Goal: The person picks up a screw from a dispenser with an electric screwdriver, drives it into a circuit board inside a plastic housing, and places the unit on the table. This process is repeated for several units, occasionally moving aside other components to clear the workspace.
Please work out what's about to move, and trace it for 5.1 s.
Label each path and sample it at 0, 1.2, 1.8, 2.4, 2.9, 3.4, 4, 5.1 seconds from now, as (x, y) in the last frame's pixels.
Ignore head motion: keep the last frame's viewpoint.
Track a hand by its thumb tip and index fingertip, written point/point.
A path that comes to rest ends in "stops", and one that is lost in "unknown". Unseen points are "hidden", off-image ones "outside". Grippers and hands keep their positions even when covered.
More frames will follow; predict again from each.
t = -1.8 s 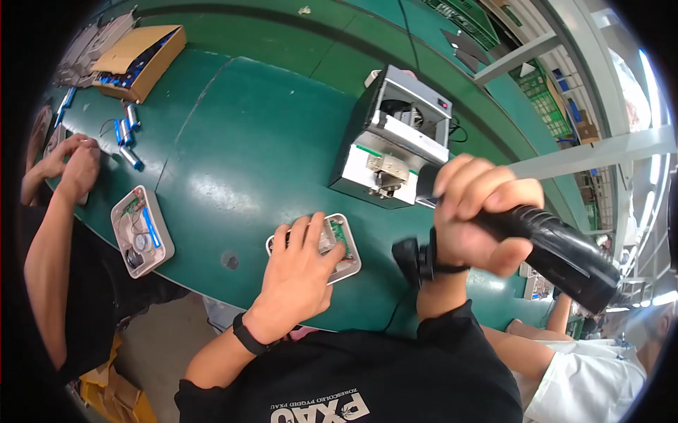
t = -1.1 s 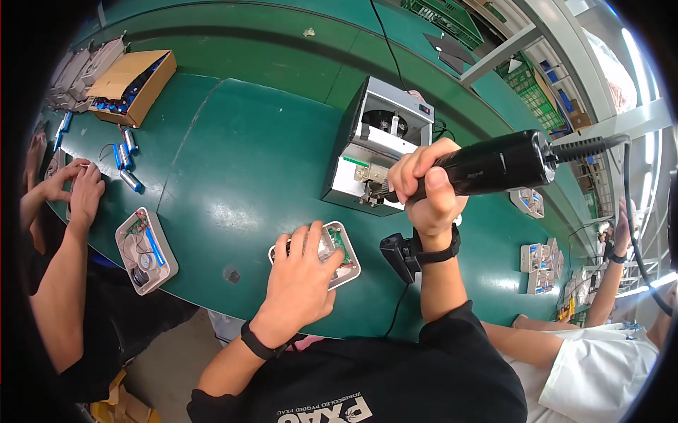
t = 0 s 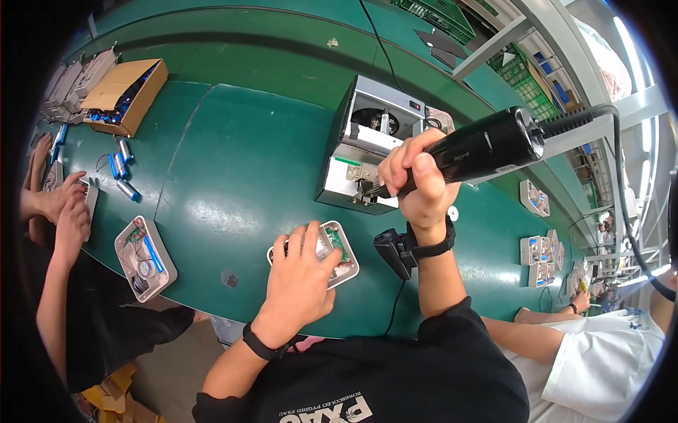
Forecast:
black electric screwdriver: (471, 151) (404, 193) (506, 151) (459, 176) (401, 191) (401, 190) (475, 208) (416, 195)
right hand: (418, 153)/(407, 160) (338, 220)/(349, 211) (484, 169)/(471, 140) (396, 189)/(392, 188) (330, 218)/(345, 210) (335, 218)/(348, 211) (390, 215)/(391, 201) (349, 226)/(356, 214)

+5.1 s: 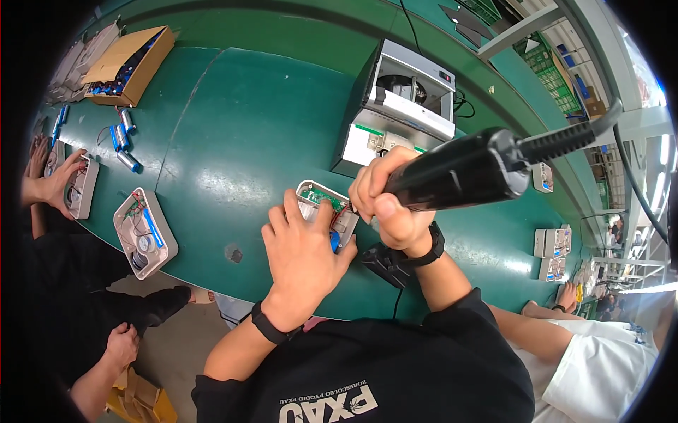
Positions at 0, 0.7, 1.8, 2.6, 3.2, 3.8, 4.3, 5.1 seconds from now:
black electric screwdriver: (450, 172) (429, 163) (487, 137) (440, 158) (418, 159) (510, 142) (437, 164) (518, 180)
white plastic housing with circuit board: (320, 220) (316, 224) (524, 160) stops
white plastic housing with circuit board: (145, 233) (145, 233) (273, 229) (316, 229) (312, 230) (311, 216) (311, 214) (259, 170)
left hand: (341, 239)/(325, 209) (323, 256)/(299, 206) (272, 260)/(271, 208) (329, 258)/(342, 228) (329, 259)/(342, 226) (334, 232)/(312, 198) (337, 235)/(316, 200) (287, 201)/(250, 154)
right hand: (373, 201)/(380, 188) (365, 196)/(371, 184) (429, 153)/(430, 146) (361, 189)/(373, 173) (338, 191)/(353, 176) (444, 150)/(440, 138) (357, 192)/(367, 175) (480, 193)/(454, 165)

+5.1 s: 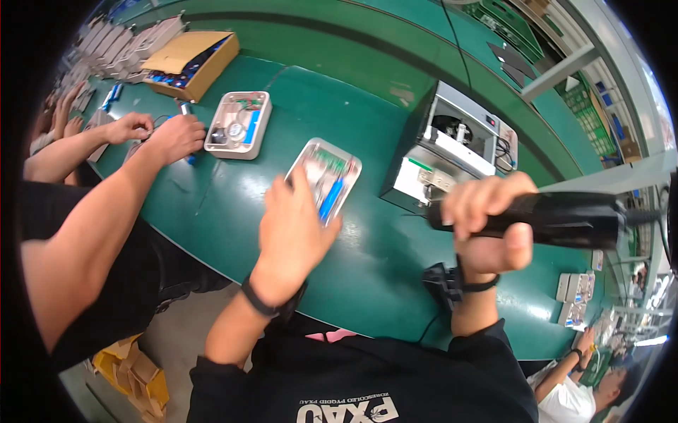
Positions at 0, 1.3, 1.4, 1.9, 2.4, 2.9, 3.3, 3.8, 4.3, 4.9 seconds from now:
black electric screwdriver: (540, 218) (462, 198) (456, 198) (479, 198) (534, 195) (455, 198) (429, 183) (582, 237) (556, 209) (560, 214)
white plastic housing with circuit board: (320, 186) (405, 94) stops
white plastic housing with circuit board: (238, 125) (359, 250) (359, 251) (365, 248) (353, 243) (351, 242) (344, 238) (369, 73) stops
left hand: (334, 218)/(305, 170) (356, 279)/(382, 251) (356, 278)/(383, 250) (361, 282)/(382, 248) (378, 265)/(356, 224) (373, 268)/(356, 227) (366, 270)/(354, 226) (303, 69)/(281, 50) (297, 119)/(297, 109) (320, 124)/(313, 120)
right hand: (508, 227)/(489, 202) (392, 211)/(406, 200) (387, 213)/(402, 202) (406, 217)/(419, 206) (466, 200)/(469, 193) (382, 215)/(396, 206) (365, 211)/(383, 200) (560, 219)/(555, 221) (536, 205)/(536, 212) (542, 204)/(550, 207)

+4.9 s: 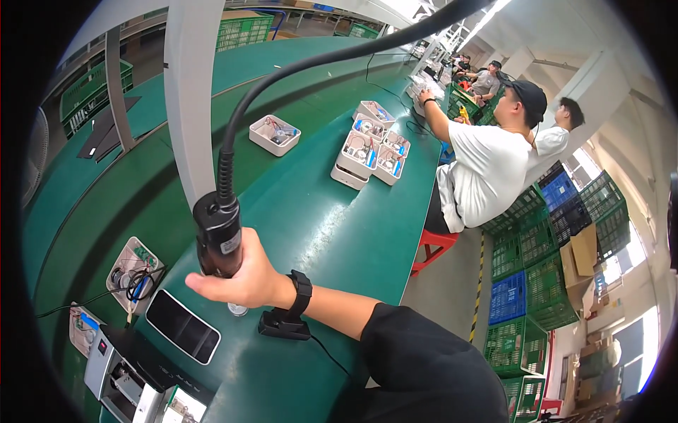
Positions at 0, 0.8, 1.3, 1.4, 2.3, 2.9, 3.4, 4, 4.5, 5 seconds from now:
black electric screwdriver: (219, 235) (225, 234) (226, 234) (223, 235) (221, 238) (225, 233) (273, 214) (236, 288) outside outside
left hand: outside outside outside outside outside outside outside/(145, 420) outside outside outside
right hand: (196, 278)/(204, 259) (203, 273)/(213, 262) (202, 275)/(212, 265) (202, 276)/(211, 266) (200, 284)/(207, 270) (201, 280)/(207, 262) (253, 212)/(251, 205) (224, 302)/(211, 283) outside unknown

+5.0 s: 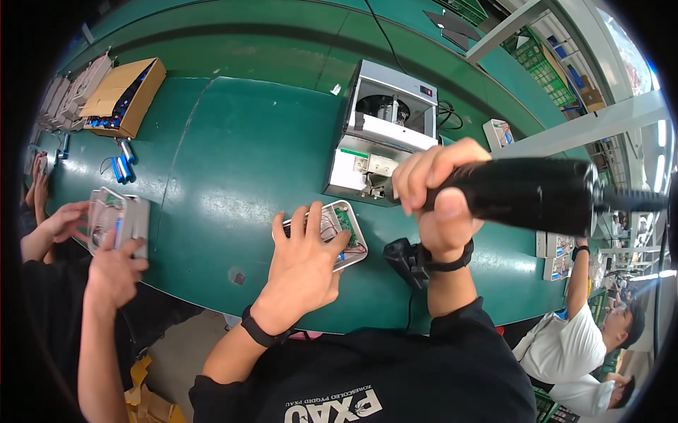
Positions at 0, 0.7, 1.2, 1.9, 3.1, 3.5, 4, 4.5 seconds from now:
black electric screwdriver: (506, 194) (434, 171) (411, 162) (503, 195) (382, 184) (501, 203) (489, 153) (492, 172)
white plastic housing with circuit board: (325, 237) (324, 236) (320, 237) (298, 241) (291, 241) (293, 235) (314, 79) (314, 79)
white plastic housing with circuit board: hidden (212, 211) (212, 211) (212, 211) (212, 211) (212, 211) (212, 211) (309, 254)
left hand: (332, 268)/(344, 235) (334, 265)/(345, 234) (334, 267)/(346, 234) (325, 257)/(298, 221) (326, 263)/(299, 223) (286, 249)/(295, 210) (231, 216)/(199, 149) (316, 280)/(328, 235)
right hand: (435, 201)/(430, 178) (354, 193)/(368, 184) (344, 183)/(355, 177) (422, 185)/(421, 172) (299, 221)/(319, 206) (466, 222)/(429, 189) (411, 165)/(415, 160) (429, 174)/(426, 165)

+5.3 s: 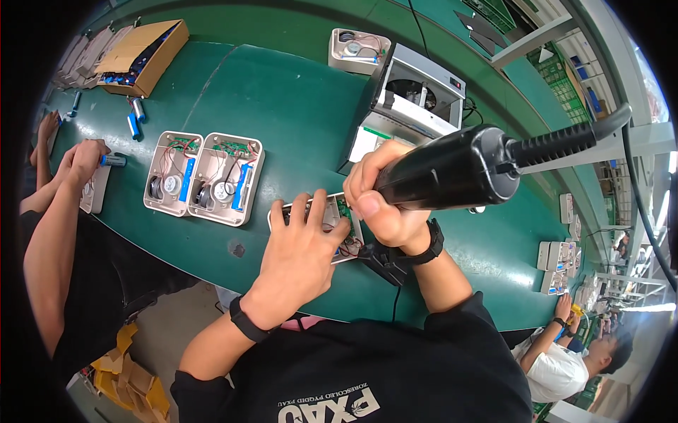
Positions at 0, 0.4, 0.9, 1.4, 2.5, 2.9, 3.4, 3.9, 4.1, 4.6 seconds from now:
black electric screwdriver: (443, 171) (425, 166) (546, 200) (472, 176) (548, 192) (547, 183) (531, 183) (511, 147) (513, 145) (524, 133)
white plastic housing with circuit board: (317, 229) (313, 229) (321, 214) (320, 215) (301, 186) (299, 193) (361, 29) stops
white plastic housing with circuit board: (227, 179) (227, 179) (227, 179) (227, 179) (227, 179) (227, 179) (227, 179) (256, 197) (266, 212) (303, 252)
white plastic housing with circuit board: (173, 173) (173, 173) (173, 173) (173, 173) (173, 173) (173, 173) (173, 173) (208, 164) (217, 165) (217, 165)
left hand: (327, 255)/(340, 222) (326, 258)/(340, 220) (341, 239)/(321, 202) (348, 234)/(316, 202) (275, 192)/(286, 157) (274, 201)/(277, 172) (293, 133)/(269, 88) (286, 227)/(278, 181) (290, 245)/(292, 206) (304, 241)/(306, 228)
right hand: (350, 198)/(369, 184) (337, 196)/(356, 183) (479, 181)/(461, 165) (397, 194)/(397, 183) (519, 204)/(488, 171) (499, 181)/(480, 160) (492, 167)/(476, 155) (458, 136)/(451, 143) (447, 133)/(447, 140) (456, 118)/(450, 127)

